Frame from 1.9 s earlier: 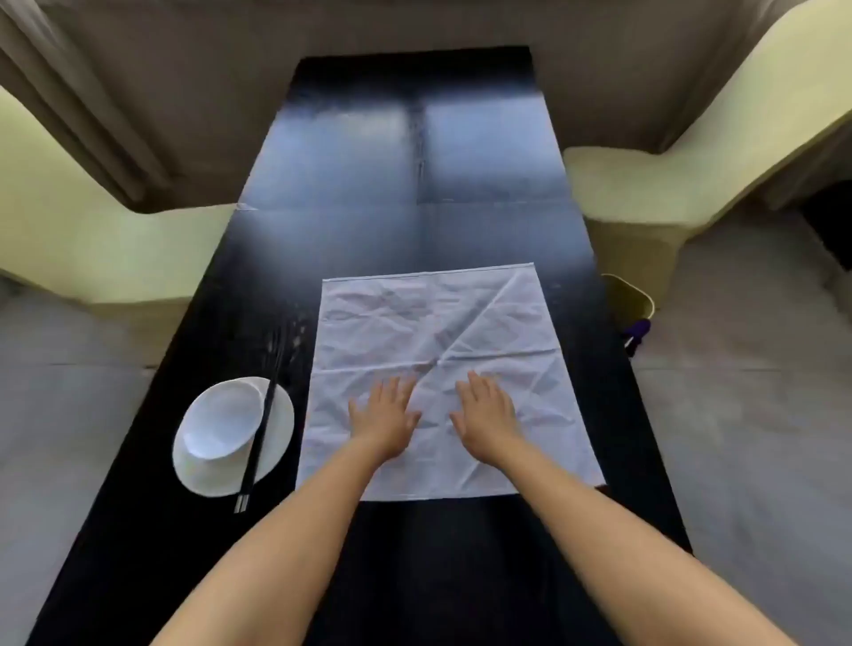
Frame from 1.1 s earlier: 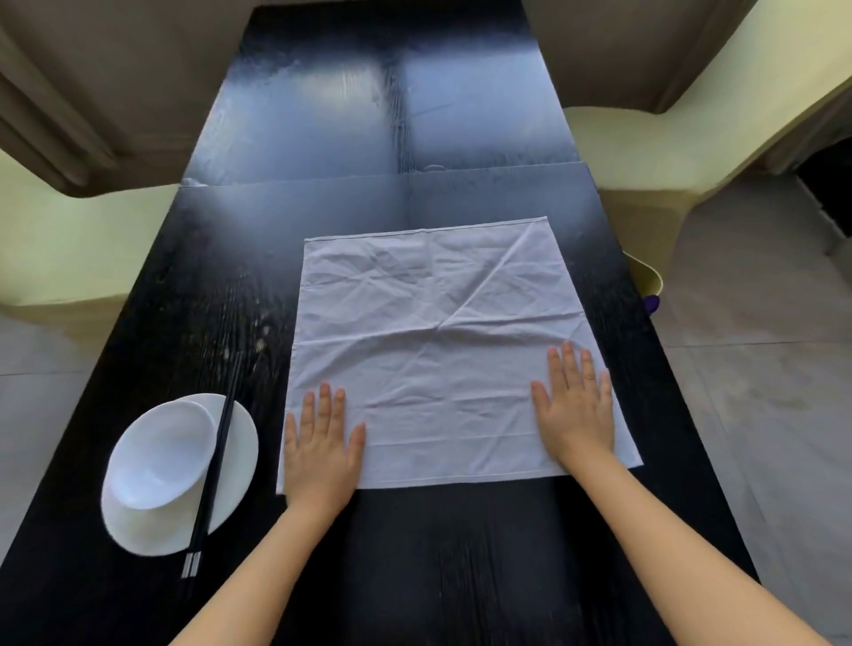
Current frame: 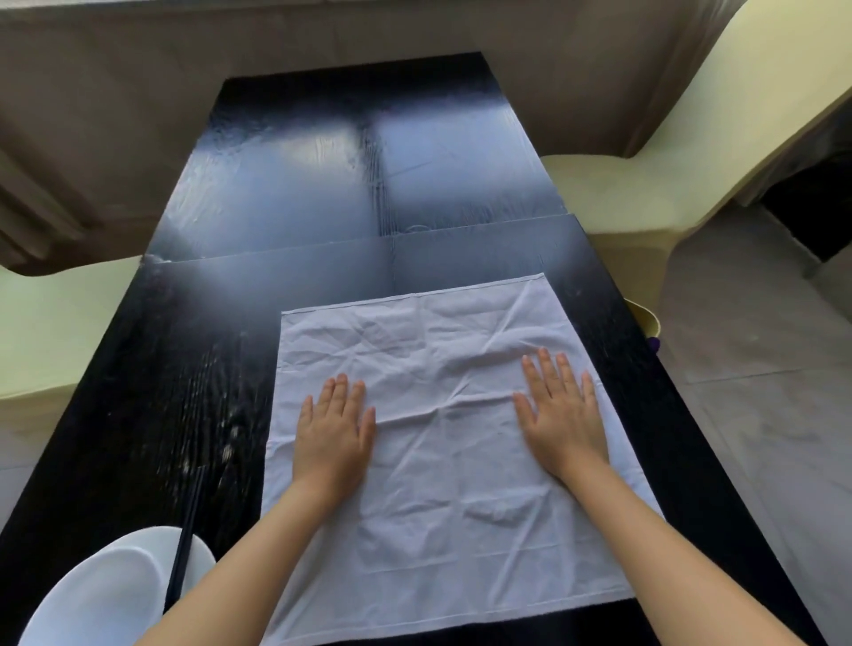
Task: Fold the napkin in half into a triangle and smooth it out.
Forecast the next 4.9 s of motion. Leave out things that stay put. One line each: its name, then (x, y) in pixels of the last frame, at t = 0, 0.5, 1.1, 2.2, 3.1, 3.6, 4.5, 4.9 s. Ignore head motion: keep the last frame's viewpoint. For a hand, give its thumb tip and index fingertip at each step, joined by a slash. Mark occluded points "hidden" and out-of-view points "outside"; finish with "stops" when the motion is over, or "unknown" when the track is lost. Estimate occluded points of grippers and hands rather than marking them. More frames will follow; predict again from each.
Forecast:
white cloth napkin: (443, 446) (436, 416) (435, 401) (437, 408) (448, 426) (492, 421) (516, 456) (519, 456)
left hand: (370, 410)/(355, 375) (379, 354)/(362, 320) (350, 457)/(310, 427) (351, 505)/(303, 477) (352, 489)/(305, 451) (570, 480)/(568, 458) (642, 544)/(642, 532) (631, 540)/(634, 543)
right hand: (521, 393)/(532, 354) (447, 346)/(448, 310) (359, 451)/(332, 432) (313, 325)/(304, 300) (403, 297)/(387, 302) (621, 440)/(608, 441) (682, 522)/(677, 507) (668, 532)/(676, 542)

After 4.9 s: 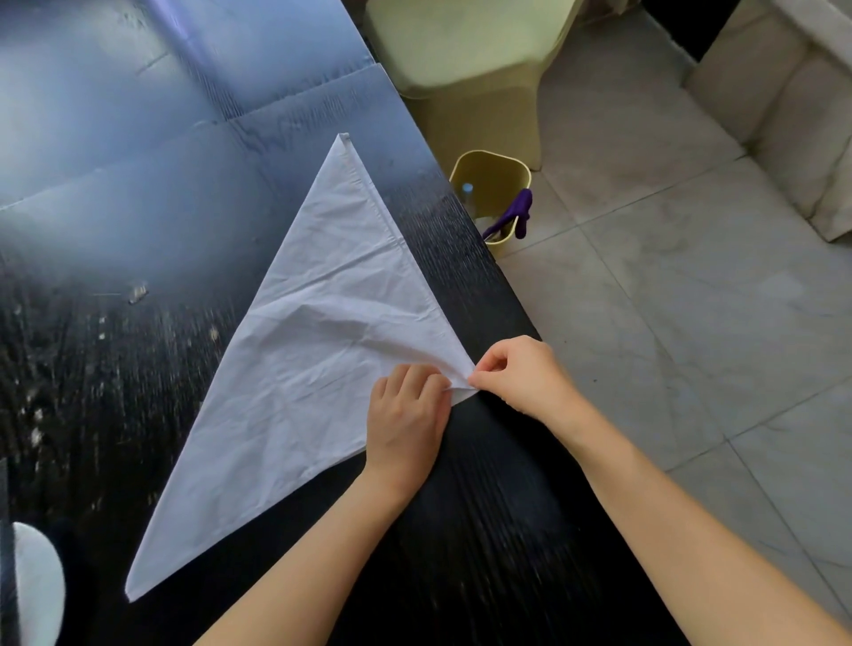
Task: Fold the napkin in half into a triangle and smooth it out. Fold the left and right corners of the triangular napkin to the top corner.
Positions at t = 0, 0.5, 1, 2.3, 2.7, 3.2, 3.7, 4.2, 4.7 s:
white cloth napkin: (319, 350) (317, 357) (322, 360) (307, 373) (327, 353) (313, 362) (292, 373) (303, 354) (346, 328)
left hand: (438, 391)/(438, 394) (435, 395)/(434, 403) (435, 407)/(433, 419) (199, 499)/(158, 459) (200, 496)/(160, 454) (182, 503)/(135, 467) (122, 529)/(128, 536) (164, 457)/(155, 469) (420, 388)/(421, 380)
right hand: (470, 375)/(473, 381) (480, 370)/(490, 386) (478, 386)/(488, 390) (419, 397)/(416, 345) (215, 439)/(200, 393) (340, 309)/(337, 266) (326, 321)/(326, 284) (307, 391)/(300, 368) (445, 344)/(431, 343)

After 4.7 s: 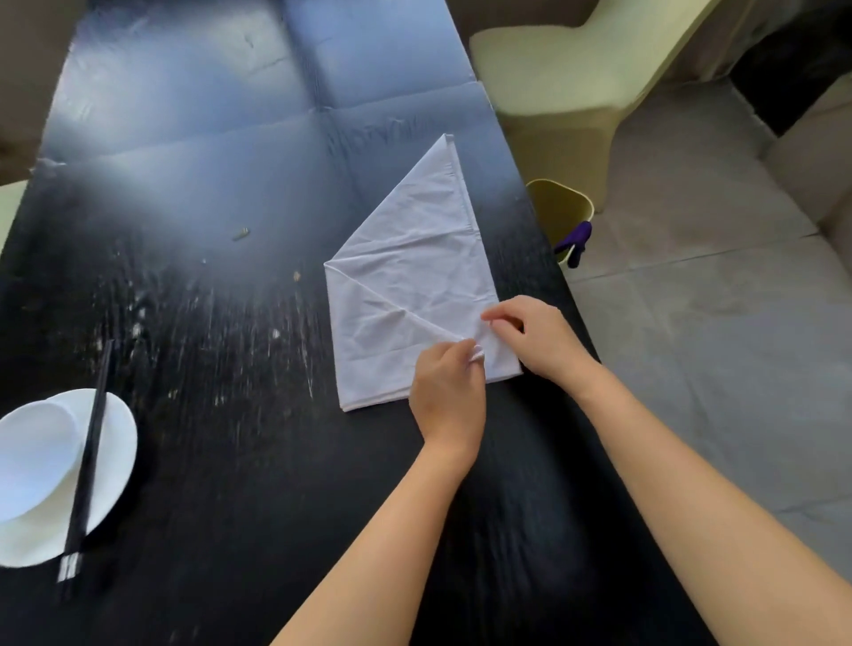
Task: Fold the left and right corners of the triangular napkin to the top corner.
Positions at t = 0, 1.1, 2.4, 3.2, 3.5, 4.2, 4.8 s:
white cloth napkin: (415, 286) (427, 286) (388, 316) (403, 324) (403, 321) (381, 333) (374, 332)
left hand: (471, 350)/(472, 344) (507, 376)/(507, 378) (325, 407)/(288, 385) (298, 328)/(257, 310) (294, 358)/(232, 350) (336, 424)/(293, 401) (337, 425)/(292, 398)
right hand: (499, 319)/(485, 318) (518, 356)/(515, 347) (311, 331)/(297, 321) (307, 303)/(295, 270) (307, 301)/(294, 269) (338, 267)/(334, 234) (488, 248)/(518, 242)

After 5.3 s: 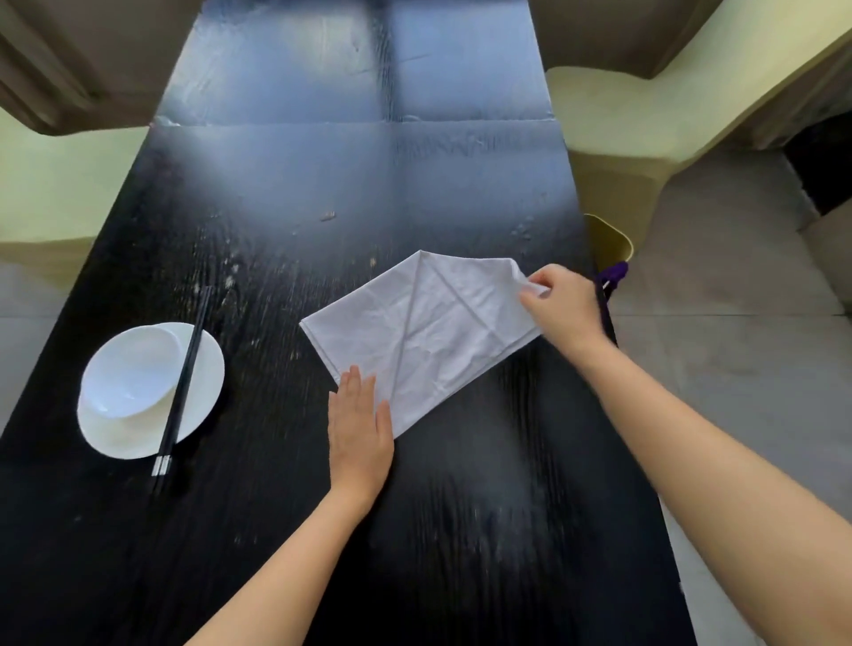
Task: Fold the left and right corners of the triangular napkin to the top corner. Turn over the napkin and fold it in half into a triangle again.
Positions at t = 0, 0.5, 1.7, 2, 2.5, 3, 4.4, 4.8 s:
white cloth napkin: (423, 328) (401, 340) (399, 328) (394, 334) (410, 341) stops
left hand: (381, 400)/(367, 371) (379, 442)/(377, 415) (411, 381)/(395, 344) (417, 387)/(397, 351) (421, 397)/(403, 366) (420, 401)/(405, 378) (398, 413)/(401, 383) (402, 403)/(390, 380)
right hand: (529, 290)/(527, 291) (404, 416)/(404, 412) (452, 354)/(439, 336) (405, 316)/(407, 281) (415, 245)/(412, 223) (426, 285)/(427, 252) (414, 258)/(414, 261) (414, 251)/(416, 251)

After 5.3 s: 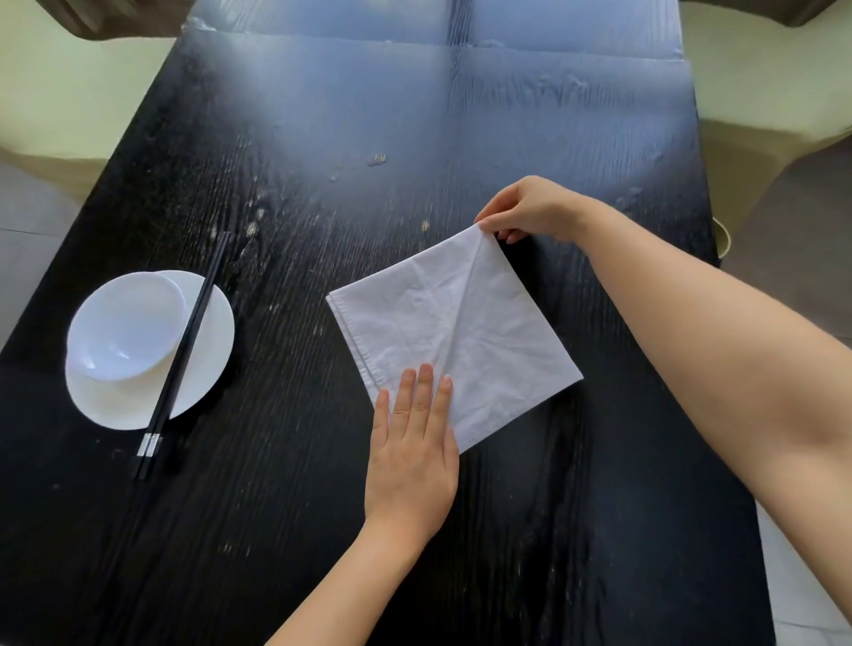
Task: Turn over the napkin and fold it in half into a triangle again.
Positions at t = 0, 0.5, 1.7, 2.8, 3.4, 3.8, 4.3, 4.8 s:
white cloth napkin: (451, 338) (462, 257) (481, 346) (466, 344) (463, 343) (464, 344) (456, 355) (454, 356)
left hand: (444, 428)/(437, 379) (442, 340)/(426, 297) (433, 467)/(454, 448) (483, 416)/(466, 358) (479, 417)/(456, 364) (482, 420)/(457, 365) (462, 395)/(426, 356) (455, 403)/(407, 357)
right hand: (479, 224)/(478, 228) (489, 117)/(483, 113) (438, 494)/(444, 484) (490, 274)/(500, 289) (480, 266)/(472, 260) (479, 259)/(480, 262) (434, 316)/(423, 278) (461, 276)/(461, 233)

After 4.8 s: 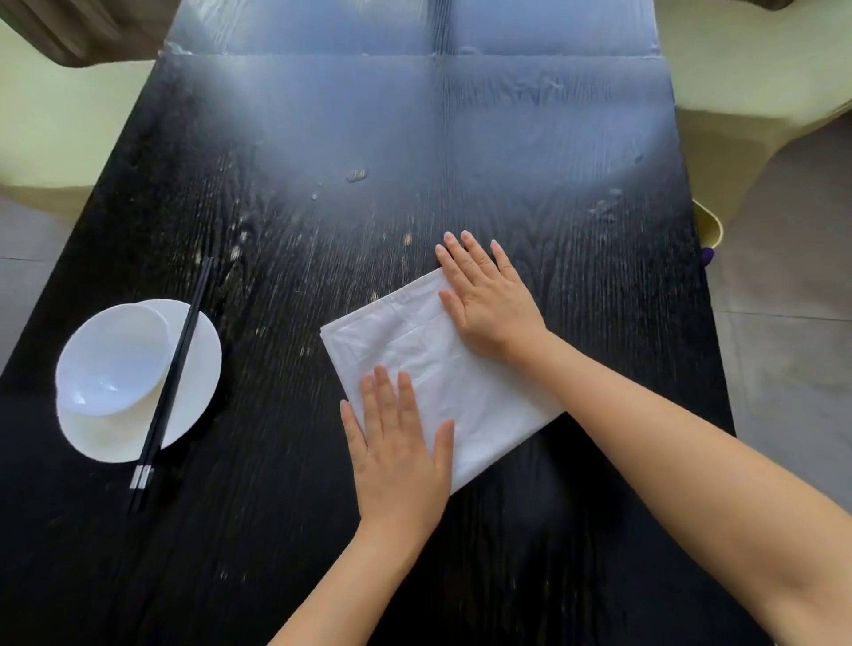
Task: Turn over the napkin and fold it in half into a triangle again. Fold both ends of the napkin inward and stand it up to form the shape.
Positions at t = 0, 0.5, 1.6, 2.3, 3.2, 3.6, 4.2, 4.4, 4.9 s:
white cloth napkin: (442, 370) (433, 386) (445, 376) (456, 330) (454, 332) (449, 337) (445, 330) (448, 329) (437, 329)
left hand: (443, 418)/(395, 374) (391, 361)/(359, 308) (312, 357)/(340, 347) (354, 315)/(363, 318) (346, 326)/(352, 329) (335, 340)/(339, 345) (334, 347)/(332, 353) (415, 319)/(410, 278) (440, 339)/(427, 291)
right hand: (445, 288)/(443, 245) (445, 290)/(442, 245) (520, 454)/(500, 403) (540, 370)/(541, 378) (548, 368)/(539, 370) (546, 369)/(538, 373) (541, 352)/(543, 357) (534, 327)/(534, 314) (460, 329)/(458, 282)

